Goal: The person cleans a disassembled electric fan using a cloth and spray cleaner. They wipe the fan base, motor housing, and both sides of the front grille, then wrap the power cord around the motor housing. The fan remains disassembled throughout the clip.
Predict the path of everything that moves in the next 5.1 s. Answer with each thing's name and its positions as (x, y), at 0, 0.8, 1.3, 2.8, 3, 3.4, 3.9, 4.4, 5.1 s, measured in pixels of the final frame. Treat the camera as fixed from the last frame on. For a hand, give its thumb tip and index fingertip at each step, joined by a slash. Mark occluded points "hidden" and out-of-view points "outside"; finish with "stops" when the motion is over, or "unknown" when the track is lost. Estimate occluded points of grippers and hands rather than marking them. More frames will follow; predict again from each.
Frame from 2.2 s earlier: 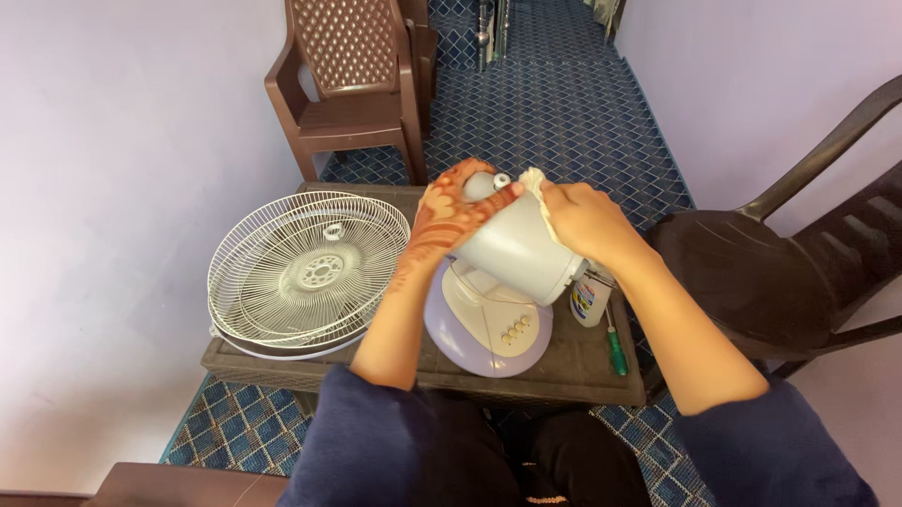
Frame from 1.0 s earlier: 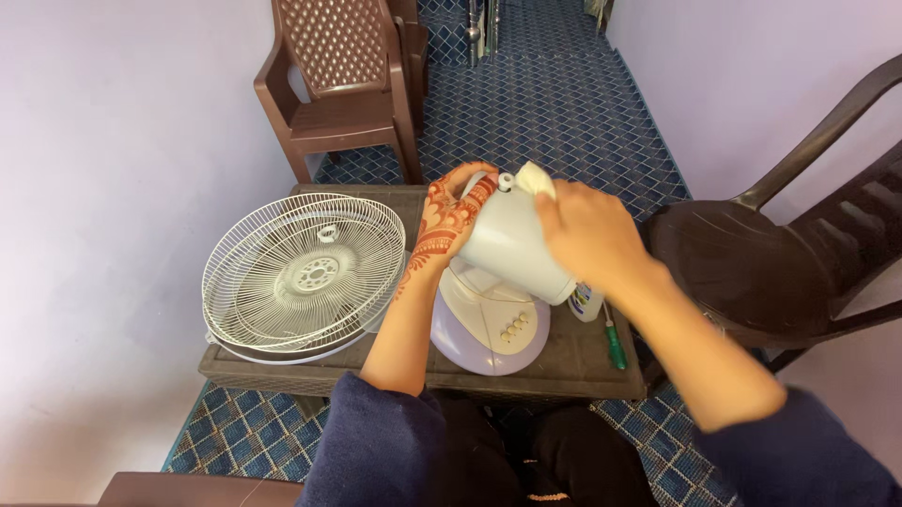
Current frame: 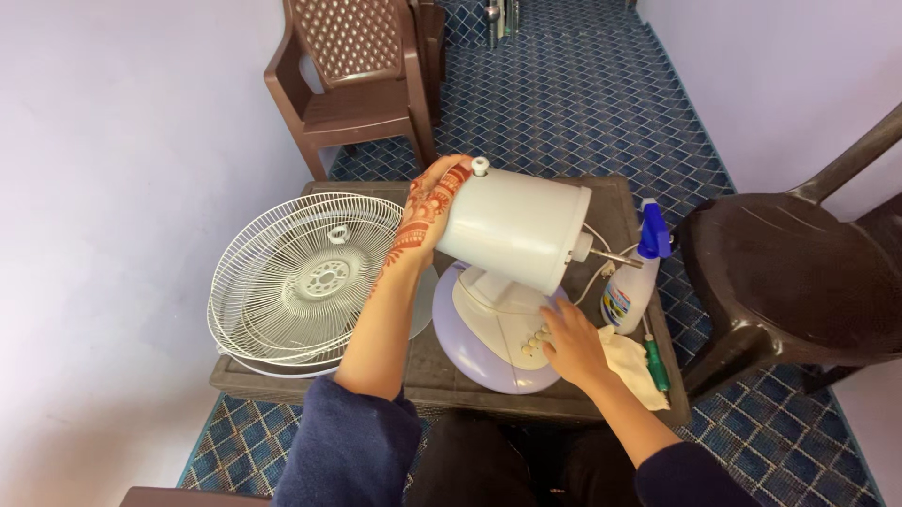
white and lavender table fan body: (505, 256) (497, 258) (497, 263) (490, 256) (491, 249) (489, 243) (495, 241) (478, 226) (478, 227)
white power cord with plug: (505, 349) (505, 349) (550, 358) (553, 287) (553, 280) (541, 284) (543, 282) (538, 276) (548, 238)
left hand: (464, 164)/(474, 170) (451, 167)/(464, 169) (452, 172)/(464, 171) (444, 166)/(454, 168) (445, 158)/(454, 164) (441, 142)/(448, 155) (464, 129)/(482, 137) (415, 136)/(421, 139) (515, 244)/(510, 241)
right hand: (548, 346)/(545, 311) (548, 341)/(536, 321) (583, 370)/(577, 365) (572, 287)/(574, 279) (568, 280)/(569, 272) (556, 288)/(555, 275) (561, 290)/(556, 275) (551, 285)/(544, 270) (575, 247)/(576, 241)

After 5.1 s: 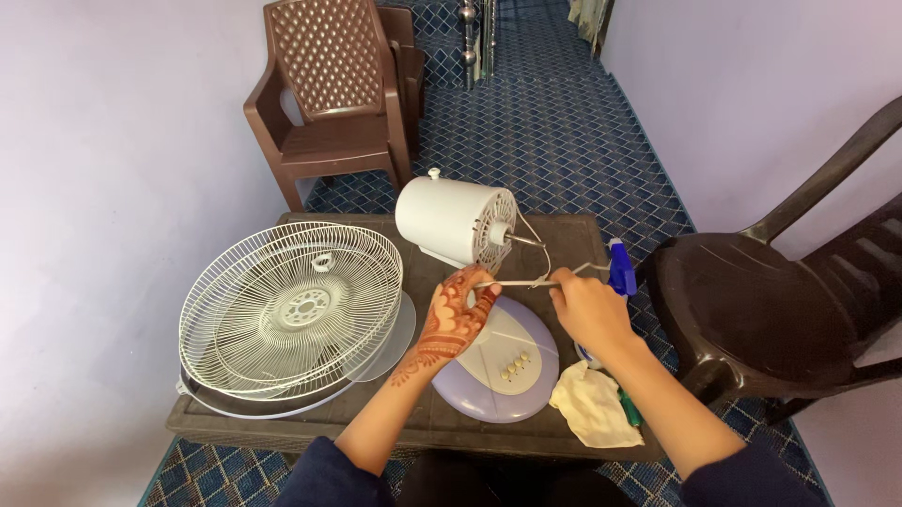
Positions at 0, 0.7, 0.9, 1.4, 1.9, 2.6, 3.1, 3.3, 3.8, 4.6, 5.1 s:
white power cord with plug: (530, 283) (507, 167) (469, 172) (476, 234) (463, 239) (433, 279) (399, 313) (384, 306) (442, 225) (438, 235) (437, 234)
left hand: (498, 288)/(492, 285) (445, 277)/(448, 261) (424, 265)/(427, 251) (391, 243)/(390, 209) (430, 278)/(435, 261) (429, 289)/(433, 280) (357, 352)/(366, 343) (335, 325)/(346, 314) (431, 172)/(407, 178) (425, 265)/(427, 268) (410, 282)/(413, 278)
right hand: (555, 289)/(556, 283) (524, 167)/(507, 149) (475, 156)/(475, 139) (444, 182)/(452, 189) (441, 181)/(438, 183) (421, 263)/(419, 187) (424, 264)/(419, 187) (423, 249)/(421, 195) (448, 196)/(445, 209) (471, 178)/(464, 180) (463, 182)/(460, 183)

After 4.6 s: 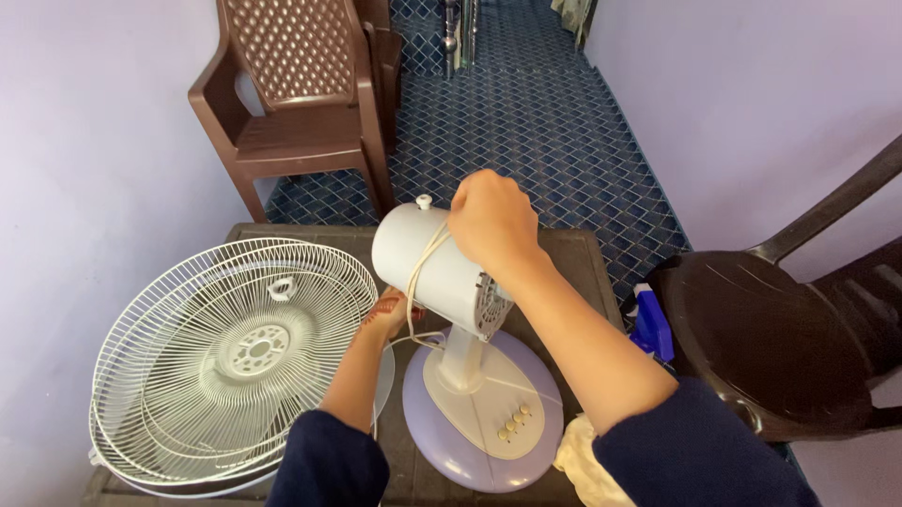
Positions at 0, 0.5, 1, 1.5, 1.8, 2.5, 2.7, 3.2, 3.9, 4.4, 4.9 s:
white power cord with plug: (424, 259) (424, 267) (426, 274) (431, 296) (424, 293) (423, 253) (422, 253) (422, 252) (422, 261) (417, 281) (417, 294)
left hand: (409, 283)/(412, 285) (392, 318)/(396, 313) (440, 412)/(448, 390) (333, 369)/(332, 353) (414, 242)/(403, 238) (363, 185)/(380, 206) (378, 201)/(389, 221) (404, 292)/(408, 279) (435, 325)/(423, 322) (425, 385)/(408, 343) (379, 428)/(378, 418)
right hand: (466, 208)/(458, 209) (456, 212)/(453, 212) (461, 213)/(456, 211) (428, 230)/(432, 229) (439, 248)/(418, 247) (444, 186)/(448, 204) (449, 186)/(458, 200) (459, 206)/(453, 212) (418, 206)/(436, 216) (399, 256)/(423, 227) (403, 258)/(425, 220)

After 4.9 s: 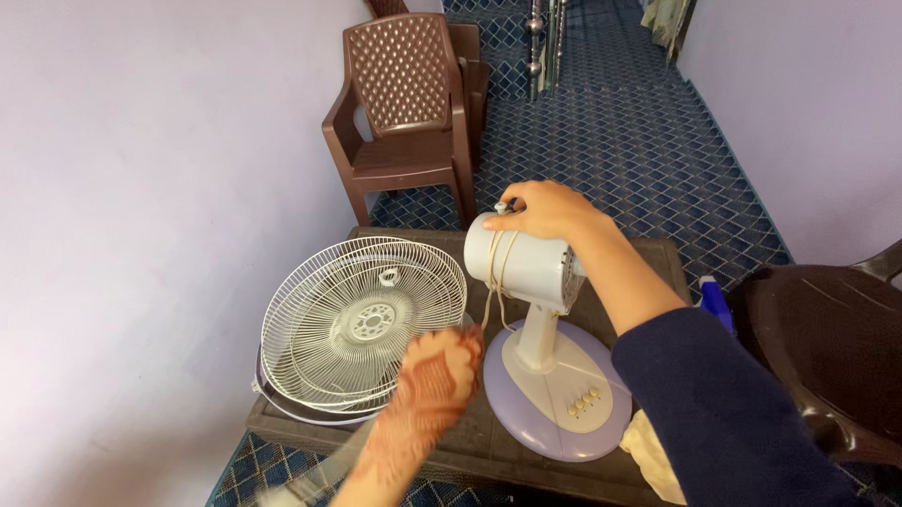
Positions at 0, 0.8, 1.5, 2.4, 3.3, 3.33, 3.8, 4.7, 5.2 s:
white power cord with plug: (499, 256) (509, 234) (505, 224) (512, 231) (512, 234) (510, 235) (507, 234) (498, 237) (496, 237)
left hand: (468, 354)/(466, 349) (525, 181)/(533, 149) (457, 259)/(463, 247) (504, 287)/(512, 285) (476, 259)/(483, 259) (475, 260)/(481, 258) (485, 291)/(493, 289) (493, 323)/(499, 316) (480, 303)/(487, 299)
right hand: (490, 228)/(505, 203) (521, 202)/(517, 204) (539, 193)/(582, 174) (538, 181)/(548, 205) (486, 308)/(494, 288) (488, 304)/(493, 289) (494, 297)/(494, 300) (499, 326)/(494, 309) (506, 322)/(503, 304)

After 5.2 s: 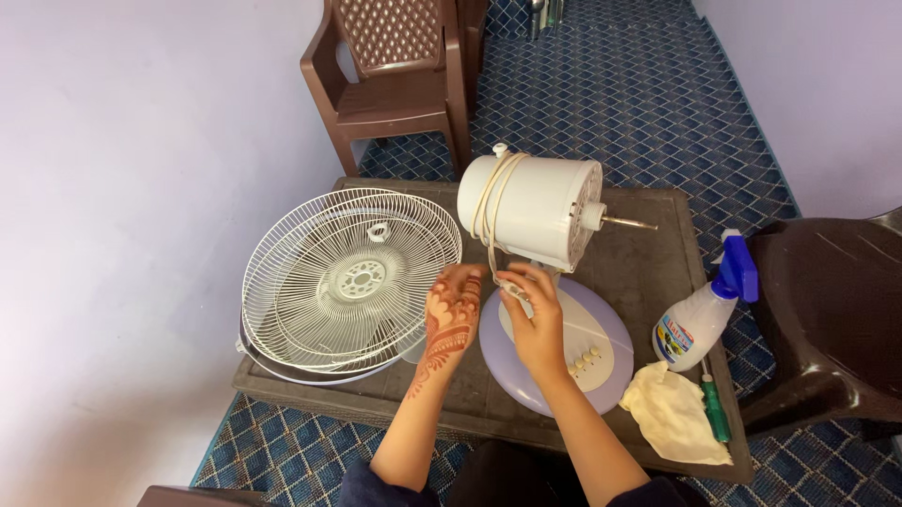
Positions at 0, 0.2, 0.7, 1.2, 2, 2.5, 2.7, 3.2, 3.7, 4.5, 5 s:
white power cord with plug: (492, 199) (490, 195) (485, 194) (486, 193) (492, 192) (488, 196) (492, 192) (494, 195) (494, 194) (521, 116) (521, 116)
left hand: (474, 272)/(482, 267) (482, 273)/(494, 253) (482, 269)/(494, 262) (487, 271)/(495, 256) (481, 265)/(494, 256) (483, 257)/(490, 254) (481, 256)/(486, 255) (473, 250)/(481, 248) (473, 260)/(485, 251) (459, 282)/(447, 262) (547, 404)/(487, 352)
right hand: (503, 292)/(500, 273) (507, 285)/(498, 271) (502, 271)/(511, 254) (495, 266)/(500, 259) (487, 270)/(508, 261) (482, 271)/(497, 257) (478, 272)/(499, 258) (480, 268)/(487, 263) (499, 268)/(503, 262) (534, 318)/(534, 301) (549, 421)/(570, 355)

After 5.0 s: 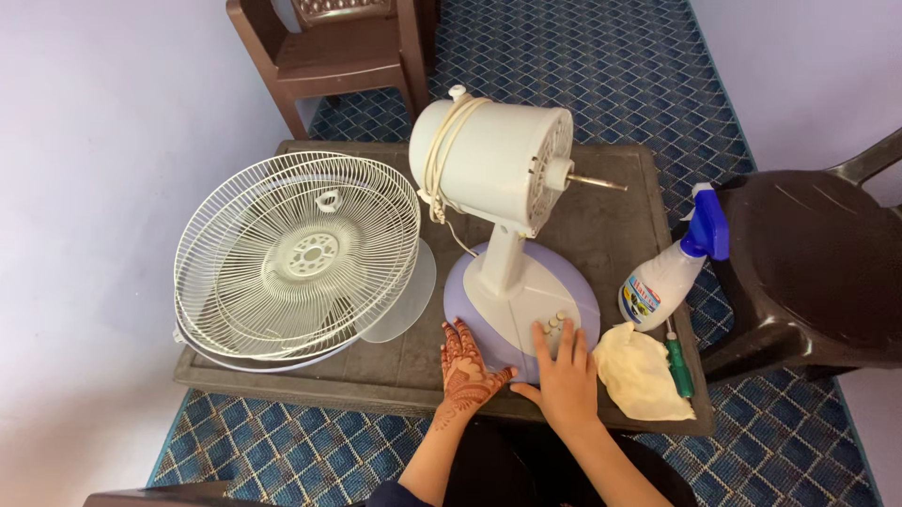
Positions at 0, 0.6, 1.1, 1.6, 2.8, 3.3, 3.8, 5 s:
white and lavender table fan body: (507, 225) (530, 163) (541, 145) (537, 135) stops
white wire fan grille with perforated hub: (307, 253) (307, 253) (307, 253) (307, 253) (289, 253) (310, 286) (307, 282) (446, 301)
white plastic ring nut: (328, 201) (328, 201) (328, 201) (328, 201) (331, 180) (435, 319) (394, 336) (550, 336)
left hand: (514, 374)/(454, 324) (519, 304)/(471, 253) (520, 276)/(479, 224) (521, 270)/(494, 230) (284, 386)/(289, 367) (264, 433)/(279, 406) (253, 418)/(272, 399) (331, 418)/(351, 383)
right hand: (515, 390)/(535, 325) (516, 314)/(547, 263) (518, 285)/(550, 239) (520, 274)/(549, 230) (544, 356)/(536, 344) (447, 299)/(413, 254) (384, 348)/(385, 316) (639, 252)/(660, 221)

